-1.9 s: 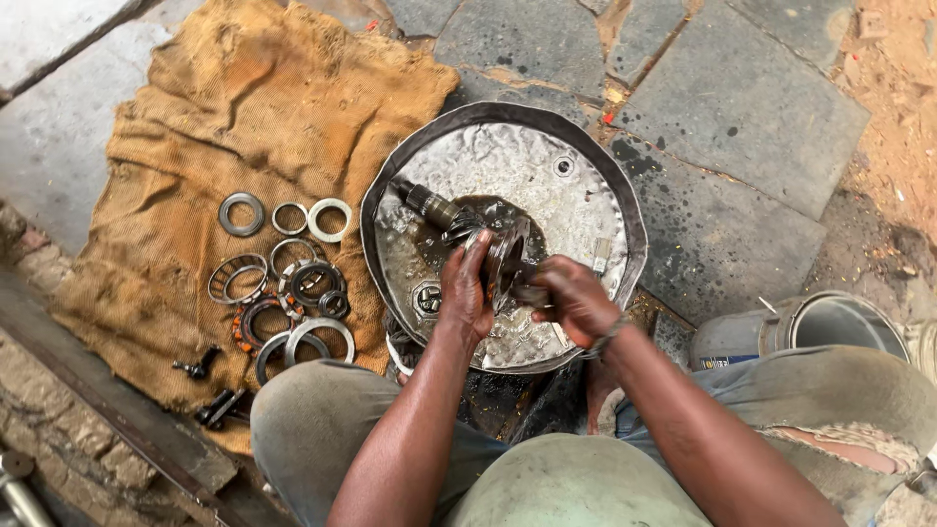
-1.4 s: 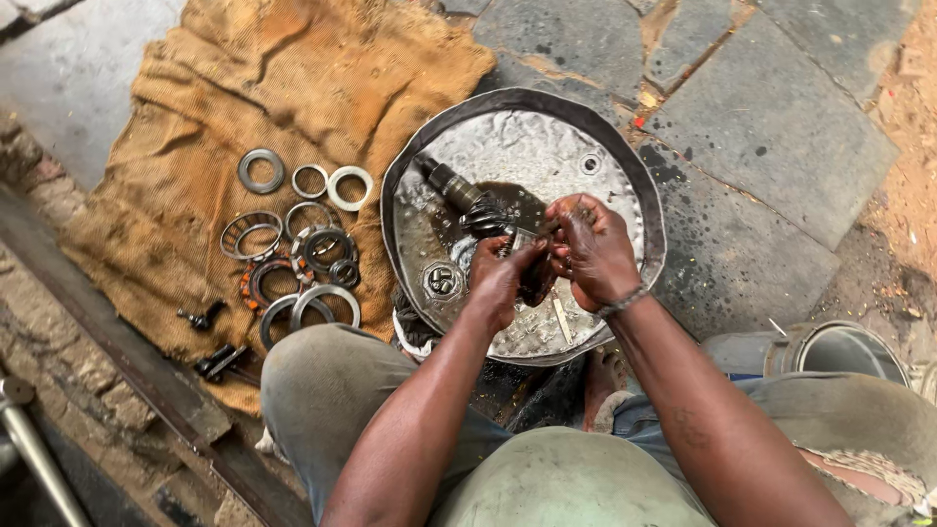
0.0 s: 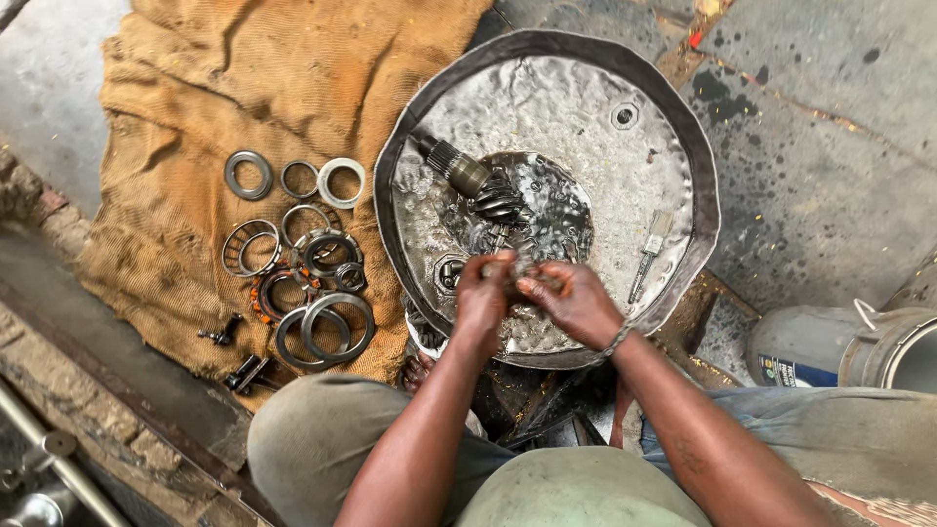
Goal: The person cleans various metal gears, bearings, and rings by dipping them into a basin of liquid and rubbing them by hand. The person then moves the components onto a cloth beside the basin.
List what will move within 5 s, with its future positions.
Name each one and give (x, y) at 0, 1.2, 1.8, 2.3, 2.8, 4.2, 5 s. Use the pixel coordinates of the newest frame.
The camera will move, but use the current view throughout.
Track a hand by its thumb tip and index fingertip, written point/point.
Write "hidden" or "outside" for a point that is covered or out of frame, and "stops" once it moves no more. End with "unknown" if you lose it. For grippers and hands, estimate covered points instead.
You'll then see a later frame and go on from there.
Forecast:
splined metal flange hub: (512, 287) (509, 301) (508, 296) (518, 271) (520, 280) (546, 240) (561, 252)
small dirty brown rag: (526, 272) (530, 220) (550, 234) (597, 211) (497, 235) hidden hidden
left hand: (508, 259)/(504, 261) (483, 274)/(494, 278) (481, 272)/(492, 274) (474, 248)/(498, 249) (493, 249)/(509, 258) (551, 327)/(528, 236) (556, 340)/(531, 253)
right hand: (521, 287)/(526, 294) (540, 234)/(538, 203) (561, 261)/(548, 242) (623, 180)/(595, 191) (484, 220)/(481, 230) (589, 206)/(567, 212) (614, 213)/(574, 213)

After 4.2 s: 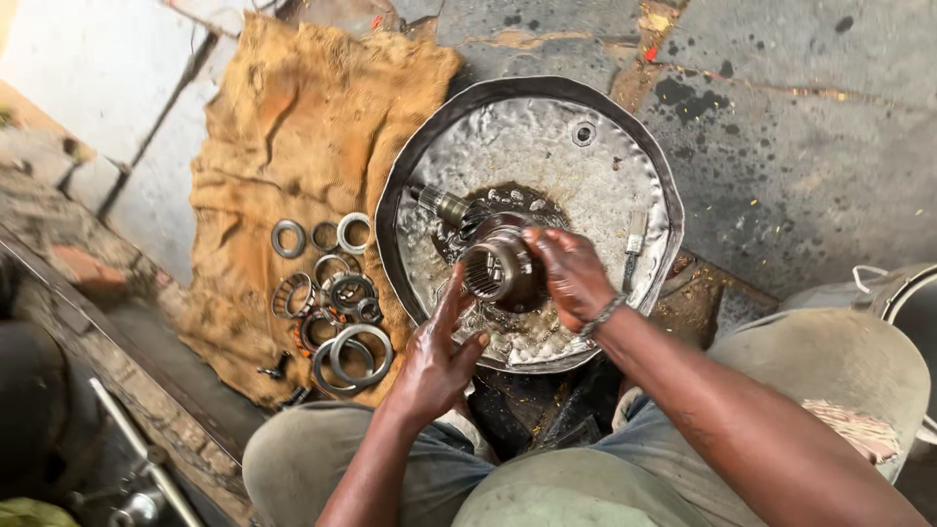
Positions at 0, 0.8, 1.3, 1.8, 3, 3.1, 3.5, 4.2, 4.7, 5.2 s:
splined metal flange hub: (502, 265) (505, 273) (485, 326) (477, 333) (459, 322) (450, 327) (440, 339) (488, 283) (467, 258) (464, 268)
small dirty brown rag: hidden hidden hidden hidden (476, 282) (451, 327) (443, 299) (436, 266) (414, 272) (409, 285)
left hand: (483, 338)/(453, 261) (476, 346)/(448, 274) (445, 353)/(414, 274) (467, 369)/(439, 309) (427, 302)/(442, 306) (420, 300)/(441, 302) (402, 305)/(425, 302) (433, 292)/(435, 258) (445, 299)/(444, 300) (428, 304)/(426, 278)
right hand: (529, 230)/(524, 239) (537, 232)/(518, 237) (525, 277)/(503, 277) (508, 280)/(489, 287) (479, 298)/(469, 265) (456, 365)/(440, 347) (441, 317)/(456, 297) (504, 228)/(489, 247) (495, 206)/(465, 219) (500, 216)/(472, 229)

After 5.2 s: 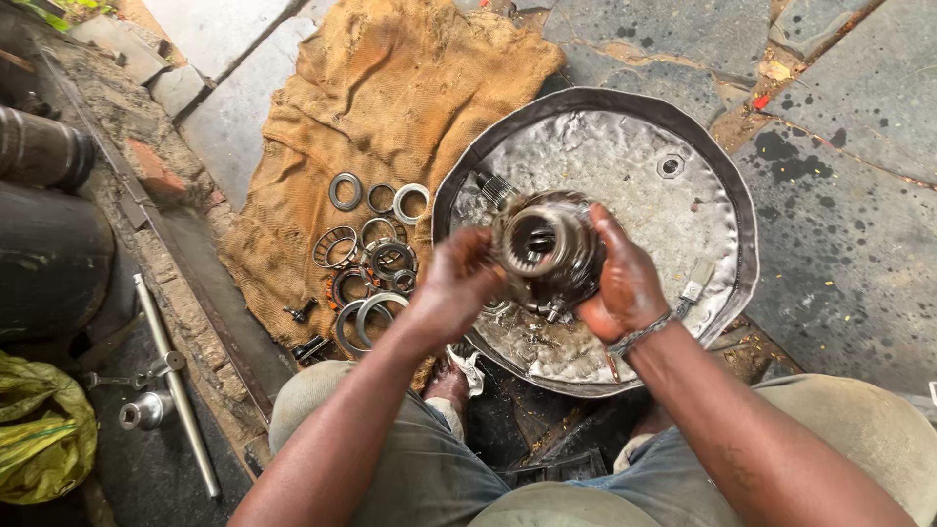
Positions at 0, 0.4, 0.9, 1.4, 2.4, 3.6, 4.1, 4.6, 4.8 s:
splined metal flange hub: (549, 250) (551, 248) (557, 254) (543, 251) (548, 250) (532, 256) (550, 231) (540, 244) (536, 259)
small dirty brown rag: (495, 252) (537, 252) (548, 232) (530, 268) (540, 247) (515, 259) (529, 241) (532, 254) (537, 258)
left hand: (509, 274)/(512, 250) (532, 260)/(525, 257) (539, 240)/(532, 217) (526, 241)/(513, 231) (564, 296)/(537, 227) (513, 240)/(480, 231) (538, 288)/(519, 208) (553, 261)/(538, 215) (556, 293)/(538, 229)
right hand: (603, 208)/(563, 216) (611, 199)/(550, 218) (586, 220)/(544, 245) (573, 242)/(543, 246) (575, 222)/(549, 248) (573, 217)/(540, 241) (580, 191)/(543, 220) (563, 217)/(530, 222) (560, 231)/(531, 237)

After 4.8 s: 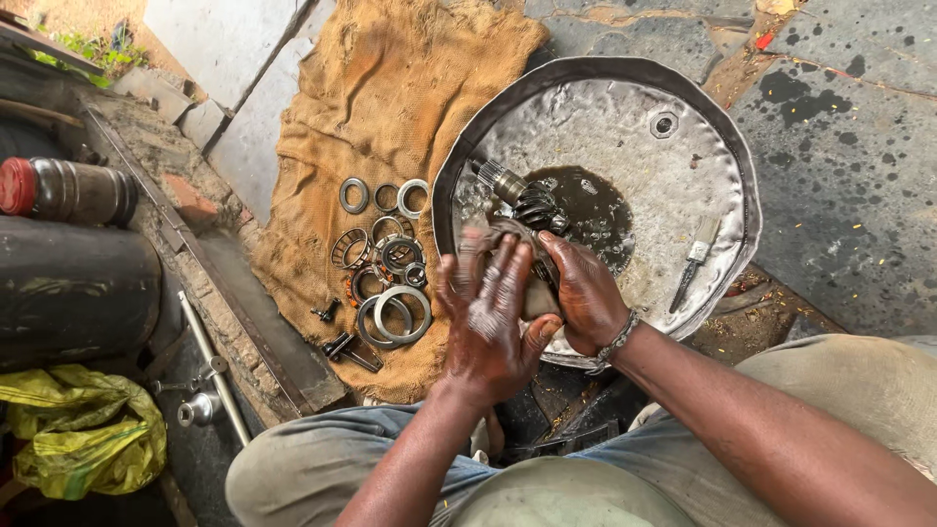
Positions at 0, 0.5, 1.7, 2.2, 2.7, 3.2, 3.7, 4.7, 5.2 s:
splined metal flange hub: (534, 271) (540, 262) (516, 284) (511, 281) (522, 272) (519, 266) (534, 264) (549, 228) (539, 237)
small dirty brown rag: (524, 281) (514, 230) (503, 293) (484, 283) (517, 272) (510, 255) (514, 268) (475, 282) (485, 282)
left hand: (552, 315)/(520, 251) (552, 273)/(532, 247) (547, 327)/(488, 258) (492, 282)/(466, 257) (499, 262)/(508, 255) (516, 265)/(496, 242) (549, 294)/(492, 240) (505, 288)/(457, 262) (498, 283)/(483, 255)
right hand: (555, 238)/(528, 248) (562, 234)/(534, 233) (536, 227)/(522, 266) (529, 238)/(542, 276) (538, 237)/(533, 251) (542, 233)/(538, 263) (543, 259)/(535, 240) (623, 162)/(551, 172) (606, 181)/(561, 181)

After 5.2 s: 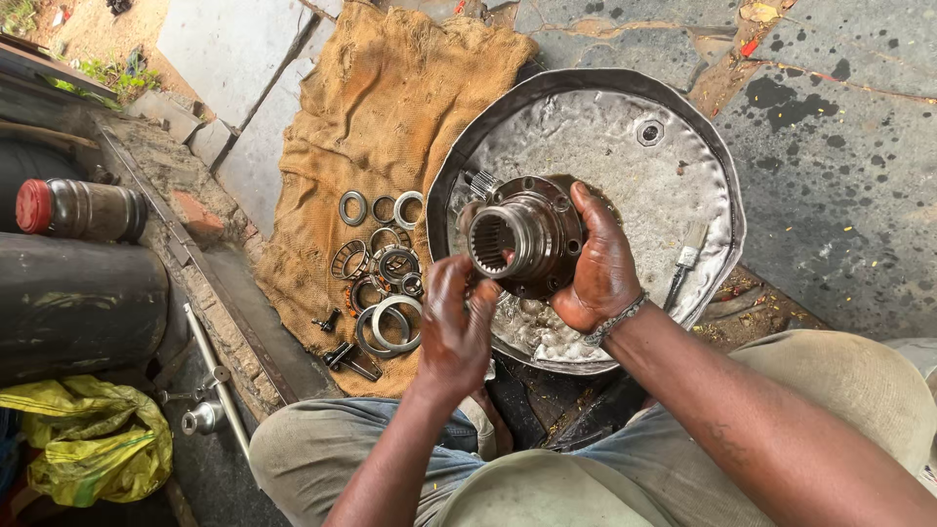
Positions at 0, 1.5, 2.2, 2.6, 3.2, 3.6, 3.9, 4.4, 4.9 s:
splined metal flange hub: (524, 237) (500, 275) (516, 258) (505, 253) (509, 277) (505, 277) (494, 282) (519, 251) (537, 264)
small dirty brown rag: (476, 281) (468, 296) (508, 255) (503, 311) (472, 248) (472, 250) (460, 302) (485, 285) (511, 307)
left hand: (488, 282)/(474, 256) (459, 254)/(456, 264) (514, 261)/(484, 230) (476, 290)/(498, 292) (498, 259)/(486, 272) (483, 278)/(481, 265) (461, 248)/(475, 252) (460, 235)/(485, 239) (461, 245)/(541, 251)
right hand: (583, 184)/(544, 186) (553, 270)/(530, 244) (542, 223)/(519, 254) (573, 235)/(527, 215) (537, 247)/(524, 244) (536, 229)/(538, 274) (532, 274)/(520, 241) (579, 218)/(553, 210) (596, 228)/(556, 229)

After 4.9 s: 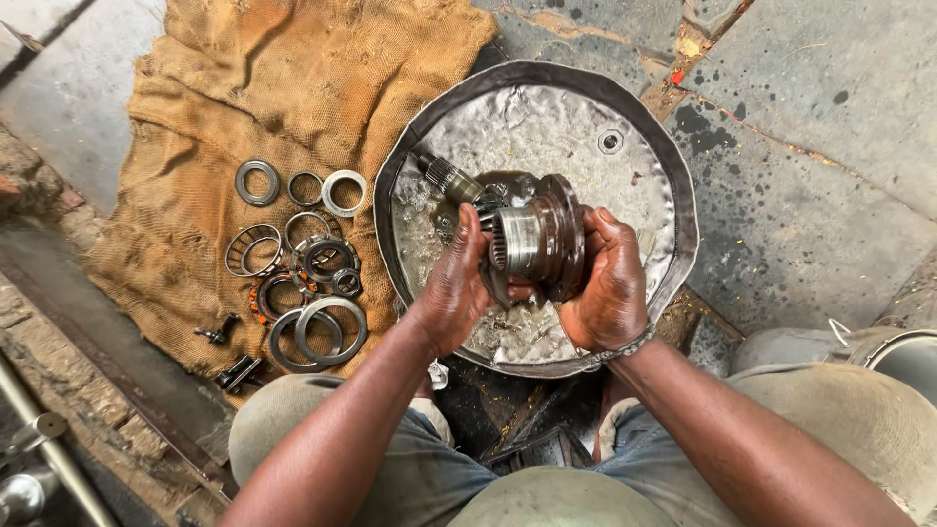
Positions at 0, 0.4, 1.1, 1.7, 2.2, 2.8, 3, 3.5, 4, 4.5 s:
splined metal flange hub: (537, 242) (550, 214) (549, 272) (530, 295) (533, 324) (558, 299) stops
small dirty brown rag: (501, 287) (525, 264) (535, 273) (516, 274) (457, 264) (450, 209) (464, 245) (476, 253) (457, 221) (482, 252)
left hand: (460, 212)/(527, 229) (527, 273)/(532, 274) (542, 295)/(511, 250) (519, 281)/(525, 245) (450, 272)/(458, 269) (443, 264)/(456, 222) (478, 278)/(484, 257) (481, 280)/(480, 243) (477, 260)/(466, 222) (483, 279)/(494, 260)
right hand: (611, 209)/(560, 206) (616, 188)/(562, 180) (567, 215)/(534, 264) (540, 240)/(503, 248) (544, 289)/(536, 304) (571, 270)/(572, 299) (567, 271)/(570, 300) (570, 272)/(569, 301) (568, 273)/(567, 301) (575, 273)/(578, 307)

